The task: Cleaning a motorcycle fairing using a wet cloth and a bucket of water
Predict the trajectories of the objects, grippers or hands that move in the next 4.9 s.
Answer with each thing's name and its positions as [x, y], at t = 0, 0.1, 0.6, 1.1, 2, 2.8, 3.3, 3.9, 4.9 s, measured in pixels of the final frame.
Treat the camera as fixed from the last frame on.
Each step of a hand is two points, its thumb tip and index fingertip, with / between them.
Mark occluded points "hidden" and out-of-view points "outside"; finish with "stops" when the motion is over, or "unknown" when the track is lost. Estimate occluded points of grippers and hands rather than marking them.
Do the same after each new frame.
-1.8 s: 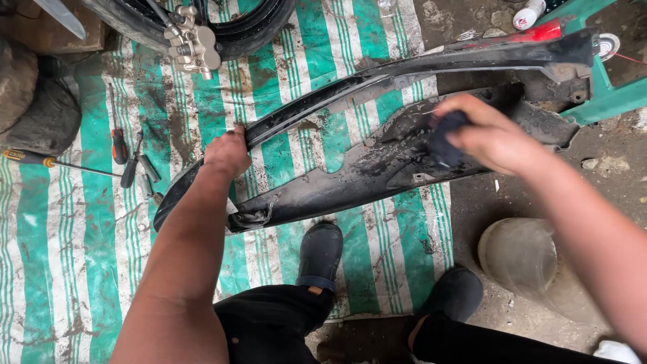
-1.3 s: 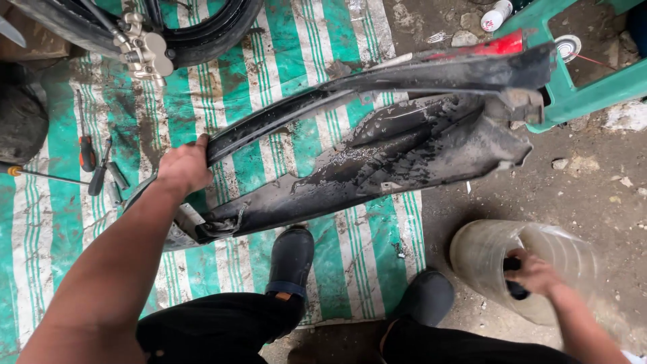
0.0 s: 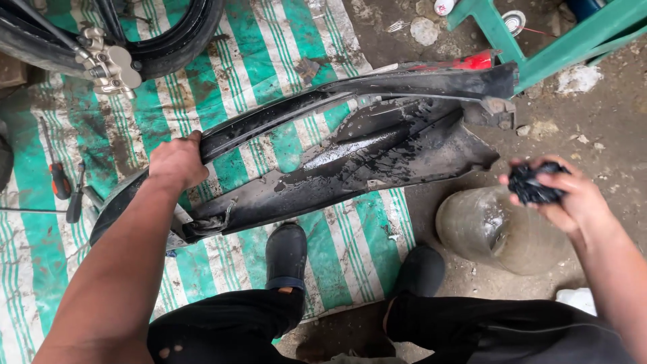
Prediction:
black motorcycle fairing: [313, 154] [314, 153] [317, 149] [330, 143] [320, 151] [315, 162] [313, 160] [315, 155] [318, 152]
dark wet cloth: [534, 182] [520, 162] [501, 132] [396, 140] [439, 150] [437, 157] [553, 194] [545, 213] [487, 237]
left hand: [195, 170]/[198, 140] [195, 170]/[198, 133] [197, 170]/[198, 138] [206, 166]/[206, 138] [211, 170]/[208, 140] [215, 186]/[207, 138] [214, 185]/[208, 144] [211, 188]/[212, 127] [207, 193]/[205, 134]
right hand: [538, 181]/[537, 168] [519, 161]/[511, 149] [491, 143]/[487, 127] [396, 147]/[386, 149] [432, 172]/[429, 144] [428, 158]/[434, 155] [520, 191]/[518, 188] [508, 201]/[514, 197] [474, 234]/[467, 223]

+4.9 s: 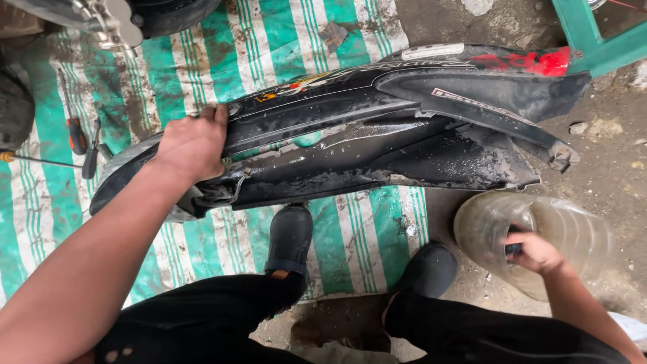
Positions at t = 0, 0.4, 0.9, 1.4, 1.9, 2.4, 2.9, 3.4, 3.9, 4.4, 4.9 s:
black motorcycle fairing: [339, 136] [341, 138] [336, 139] [335, 145] [333, 137] [339, 140] [344, 135] [347, 130] [333, 132] [335, 130] [384, 144]
dark wet cloth: [514, 246] [558, 207] [330, 173] [368, 168] [603, 159] [512, 176] [458, 187] [422, 194] [447, 194] [452, 201] [498, 210]
left hand: [219, 170]/[220, 107] [238, 166]/[232, 108] [246, 159]/[242, 107] [246, 158]/[243, 102] [236, 166]/[233, 103] [232, 170]/[232, 104] [229, 149]/[233, 104] [227, 144]/[232, 96] [241, 102]/[252, 48] [220, 89]/[240, 47] [269, 103]/[279, 72]
right hand: [500, 240]/[494, 227] [558, 211]/[540, 184] [337, 182]/[318, 184] [372, 176]/[356, 176] [560, 156]/[580, 163] [480, 138]/[530, 116] [448, 177]/[469, 177] [428, 168]/[428, 178] [461, 172]/[453, 179] [467, 174]/[463, 181] [506, 183]/[511, 188]

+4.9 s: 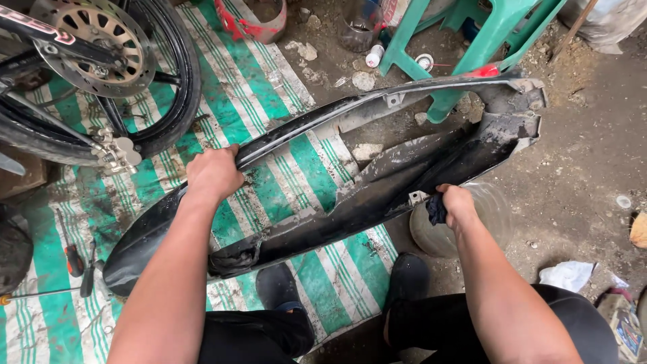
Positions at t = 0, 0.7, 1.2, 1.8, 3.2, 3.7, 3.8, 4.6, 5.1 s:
black motorcycle fairing: [329, 182] [325, 193] [321, 195] [327, 153] [288, 136] [274, 141] [274, 143] [381, 171] [392, 171]
dark wet cloth: [436, 208] [443, 215] [443, 209] [437, 208] [400, 198] [403, 196] [409, 197] [498, 185] [487, 221]
left hand: [234, 173]/[237, 152] [247, 167]/[252, 159] [242, 171]/[244, 165] [265, 145]/[278, 98] [264, 100]/[291, 51] [221, 59]/[243, 30] [214, 66]/[237, 41] [291, 140]/[302, 131] [296, 154]/[307, 146]
right hand: [429, 186]/[438, 189] [433, 194]/[442, 199] [432, 188]/[447, 194] [442, 187]/[435, 192] [405, 174]/[398, 184] [408, 176]/[403, 180] [414, 177]/[410, 181] [485, 166]/[480, 179] [460, 210]/[454, 220]

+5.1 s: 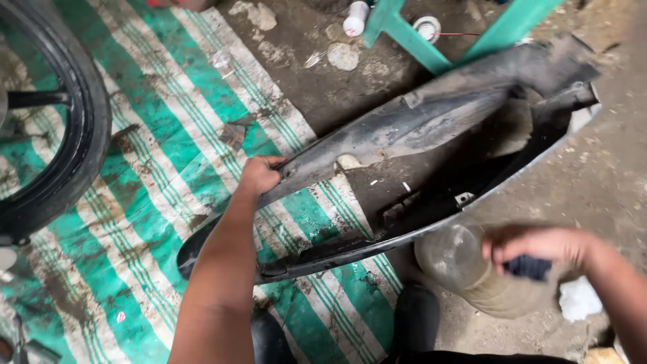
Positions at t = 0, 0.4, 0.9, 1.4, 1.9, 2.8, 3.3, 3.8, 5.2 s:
black motorcycle fairing: [394, 177] [404, 178] [398, 173] [382, 182] [390, 175] [394, 173] [385, 176] [388, 169] [385, 175]
dark wet cloth: [528, 267] [523, 263] [518, 259] [350, 158] [481, 227] [468, 263] [461, 251] [457, 251] [377, 225]
left hand: [273, 175]/[286, 158] [268, 185]/[258, 165] [255, 243]/[257, 228] [220, 229]/[221, 219] [231, 225]/[235, 216] [273, 230]/[279, 223] [317, 257]/[326, 251] [310, 256]/[318, 250] [295, 257]/[299, 250]
right hand: [493, 252]/[482, 258] [470, 263]/[458, 255] [531, 247]/[503, 236] [356, 149]/[345, 144] [473, 233]/[458, 206] [454, 258]/[457, 256] [458, 235]/[471, 235] [451, 253]/[465, 251] [369, 219]/[363, 203]

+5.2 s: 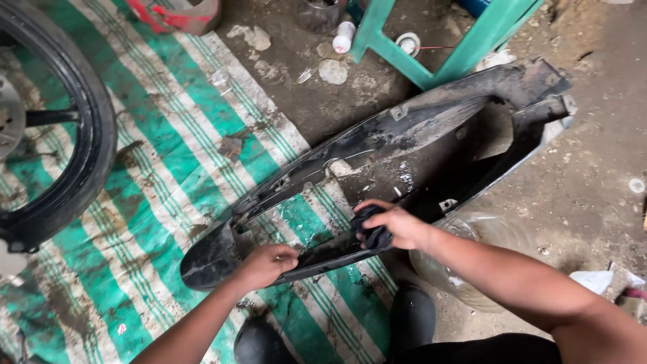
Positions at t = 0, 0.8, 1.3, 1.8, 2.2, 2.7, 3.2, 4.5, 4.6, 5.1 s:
dark wet cloth: [372, 227] [473, 249] [472, 254] [471, 259] [566, 76] [440, 269] [451, 267] [443, 121] [455, 132] [445, 209]
left hand: [295, 262]/[298, 256] [289, 265]/[292, 260] [296, 271]/[300, 266] [292, 264]/[297, 260] [296, 264]/[300, 259] [289, 263]/[293, 260] [294, 262]/[298, 257] [299, 271]/[304, 266] [299, 268]/[303, 265] [295, 276]/[299, 271]
right hand: [364, 222]/[358, 207] [468, 250]/[465, 228] [430, 266]/[436, 249] [472, 254]/[456, 230] [566, 87]/[565, 70] [438, 268]/[434, 241] [454, 268]/[444, 249] [443, 120]/[453, 111] [456, 133]/[468, 120] [436, 275]/[433, 256]

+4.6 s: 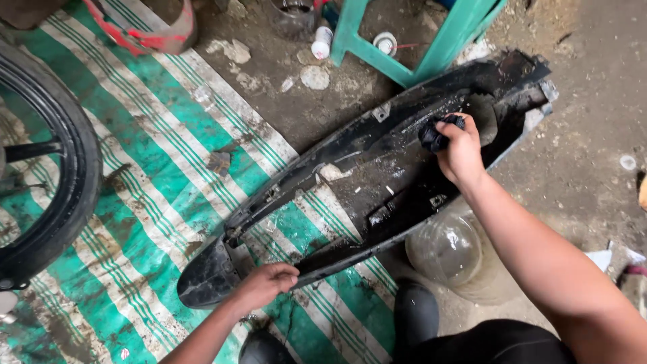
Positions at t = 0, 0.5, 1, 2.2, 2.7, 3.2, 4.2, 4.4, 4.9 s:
black motorcycle fairing: [364, 184] [362, 191] [360, 186] [359, 188] [358, 195] [360, 186] [375, 178] stops
dark wet cloth: [439, 132] [437, 208] [436, 265] [479, 254] [446, 115] [408, 216] [466, 279] [466, 271] [386, 261]
left hand: [295, 281]/[300, 277] [291, 289]/[296, 283] [284, 285]/[288, 279] [257, 306]/[258, 269] [253, 306]/[255, 280] [249, 290]/[252, 280] [286, 291]/[286, 275] [282, 288]/[282, 273] [275, 289]/[271, 273]
right hand: [440, 133]/[450, 119] [435, 274]/[432, 255] [461, 256]/[466, 263] [483, 244]/[456, 228] [435, 137]/[434, 126] [409, 231]/[409, 202] [431, 272]/[431, 270] [448, 260]/[439, 267] [373, 256]/[367, 255]

